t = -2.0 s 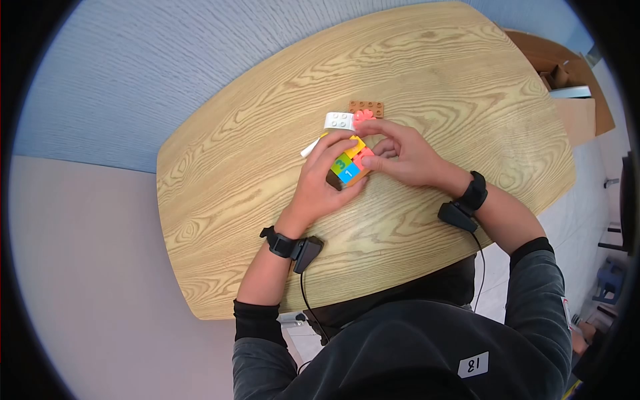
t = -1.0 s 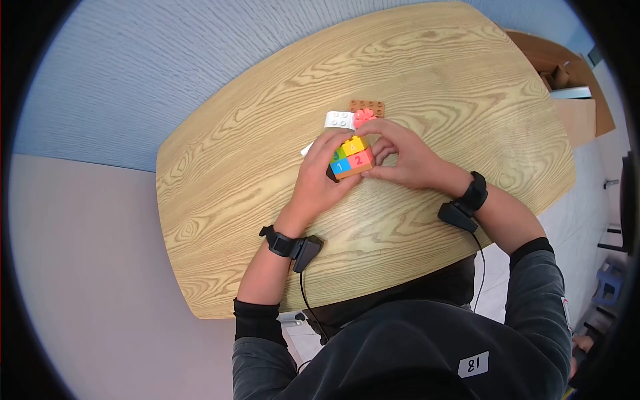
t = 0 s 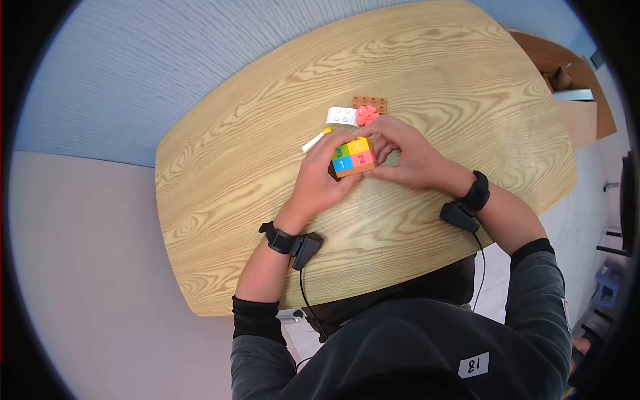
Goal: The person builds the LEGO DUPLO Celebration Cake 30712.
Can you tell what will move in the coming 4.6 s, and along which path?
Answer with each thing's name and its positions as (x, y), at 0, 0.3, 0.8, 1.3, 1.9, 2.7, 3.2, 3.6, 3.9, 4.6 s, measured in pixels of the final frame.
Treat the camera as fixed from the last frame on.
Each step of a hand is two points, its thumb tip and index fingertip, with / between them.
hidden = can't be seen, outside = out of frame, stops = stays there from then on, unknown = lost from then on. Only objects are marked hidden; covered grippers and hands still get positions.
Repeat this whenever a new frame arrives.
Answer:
brown 2x4 plate: (370, 103) (370, 103) (370, 103) (370, 103) (370, 103) (370, 103) (376, 104) (360, 120) (354, 137) (351, 134)
left hand: (363, 170)/(355, 134) (364, 172)/(357, 135) (363, 173)/(359, 139) (363, 168)/(352, 132) (362, 168)/(353, 133) (363, 172)/(348, 133) (361, 175)/(351, 137) (358, 167)/(341, 120) (358, 168)/(345, 124) (352, 159)/(339, 122)
right hand: (372, 170)/(361, 130) (372, 173)/(362, 135) (374, 175)/(366, 135) (376, 167)/(370, 128) (377, 166)/(371, 129) (377, 162)/(364, 112) (392, 115)/(388, 100) (381, 123)/(377, 112) (376, 138)/(368, 128) (374, 171)/(362, 123)

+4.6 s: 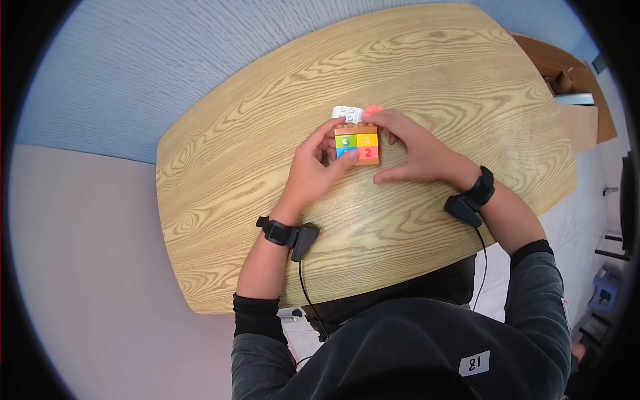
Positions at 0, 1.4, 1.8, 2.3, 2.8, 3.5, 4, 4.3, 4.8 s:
stack of colorful numbered bricks on a brown base: (357, 147) (361, 147) (362, 150) (364, 155) (362, 151) (370, 160) (370, 162) (370, 163) (371, 154)
brown 2x4 plate: (356, 130) (359, 130) (361, 133) (363, 139) (361, 135) (371, 145) (369, 146) (369, 147) (378, 140)
white curved brick: (347, 114) (347, 114) (347, 114) (347, 114) (347, 114) (351, 117) (361, 129) (367, 121) (359, 126)
left hand: (356, 155)/(344, 119) (365, 164)/(344, 122) (366, 167)/(347, 126) (367, 174)/(351, 132) (364, 170)/(349, 128) (344, 140)/(342, 116) (359, 158)/(355, 129) (370, 178)/(358, 120) (366, 173)/(362, 129)
right hand: (378, 167)/(367, 119) (384, 162)/(371, 117) (386, 165)/(372, 120) (388, 172)/(374, 130) (386, 169)/(373, 123) (380, 167)/(369, 135) (379, 161)/(373, 137) (379, 158)/(373, 128) (377, 162)/(373, 129)

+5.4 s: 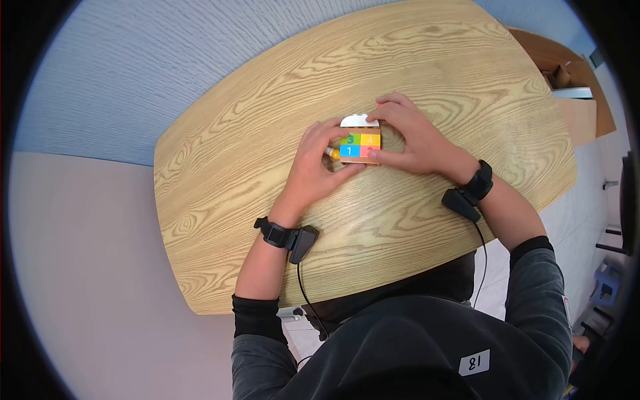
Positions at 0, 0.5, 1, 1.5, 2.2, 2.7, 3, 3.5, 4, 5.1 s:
stack of colorful numbered bricks on a brown base: (360, 145) (362, 147) (361, 152) (362, 154) (360, 153) (359, 150) (354, 148) (353, 154) (360, 161) (357, 160)
brown 2x4 plate: (360, 131) (362, 132) (359, 136) (360, 138) (358, 138) (357, 135) (353, 133) (360, 142) stops
white curved brick: (360, 121) (361, 123) (357, 127) (358, 129) (357, 128) (355, 126) (352, 124) (365, 135) (372, 140) (366, 138)
pink flower piece: (368, 108) (368, 108) (368, 108) hidden hidden hidden hidden (384, 118) (378, 125) (376, 126)
left hand: (362, 167)/(350, 128) (361, 169)/(342, 115) (363, 170)/(348, 121) (364, 169)/(348, 122) (364, 171)/(345, 120) (360, 169)/(345, 118) (350, 165)/(343, 118) (348, 168)/(352, 122) (360, 178)/(362, 126) (365, 179)/(355, 124)
right hand: (373, 155)/(372, 117) (375, 165)/(368, 113) (377, 165)/(367, 120) (377, 164)/(366, 123) (378, 163)/(367, 120) (379, 169)/(363, 116) (377, 165)/(362, 116) (384, 126)/(371, 108) (380, 126)/(364, 109) (386, 139)/(361, 100)

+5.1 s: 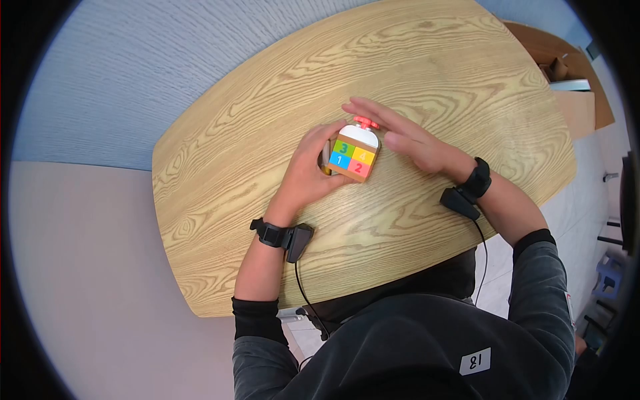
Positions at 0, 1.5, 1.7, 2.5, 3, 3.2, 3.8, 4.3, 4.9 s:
stack of colorful numbered bricks on a brown base: (352, 158) (336, 163) (337, 162) (320, 144) (320, 144) (320, 145) (321, 149) (306, 144) (323, 129)
brown 2x4 plate: (357, 144) (350, 161) (351, 161) (332, 137) (333, 137) (333, 139) (335, 143) (312, 135) (320, 121)
white curved brick: (360, 136) (358, 160) (359, 160) (339, 133) (340, 133) (340, 135) (342, 139) (323, 130) (315, 112)
pink flower piece: (366, 123) (375, 156) (376, 161) (354, 126) (355, 126) (355, 128) (357, 133) (330, 114) (305, 99)
white toy candle with yellow flame: (326, 158) (343, 133) (349, 130) (380, 105) (383, 120) (381, 120) (381, 123) (342, 95) (292, 77)
left hand: (361, 177)/(349, 122) (323, 144)/(327, 131) (333, 156)/(335, 132) (345, 155)/(323, 117) (346, 156)/(326, 118) unknown
right hand: (379, 136)/(354, 98) (370, 159)/(350, 127) (369, 152)/(354, 124) (377, 110)/(373, 101) (376, 123)/(369, 116) (375, 123)/(368, 113) (372, 124)/(367, 106) (369, 142)/(362, 103) (368, 141)/(361, 114)

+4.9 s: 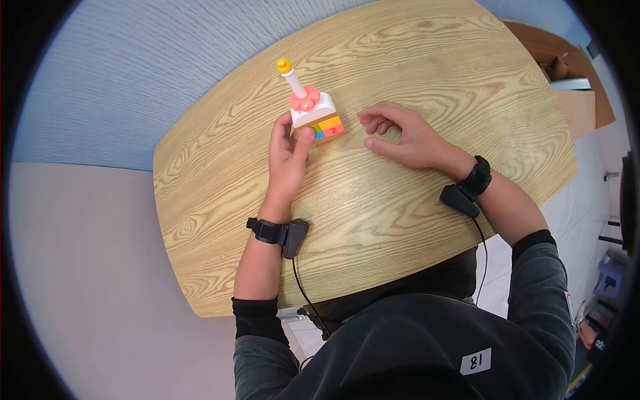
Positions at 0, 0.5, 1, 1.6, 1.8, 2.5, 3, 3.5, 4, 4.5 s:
white curved brick: (315, 112) (328, 117) stops
pink flower piece: (305, 99) (320, 108) stops
white toy candle with yellow flame: (292, 78) (309, 97) stops
left hand: (309, 123)/(301, 108) (329, 132)/(313, 112) (282, 120)/(285, 115) (280, 120)/(272, 141) (287, 124)/(277, 145) (288, 123)/(280, 144) stops
right hand: (369, 141)/(361, 114) (371, 141)/(362, 122) (376, 115)/(370, 113) (357, 77)/(366, 89) (356, 83)/(378, 93) unknown

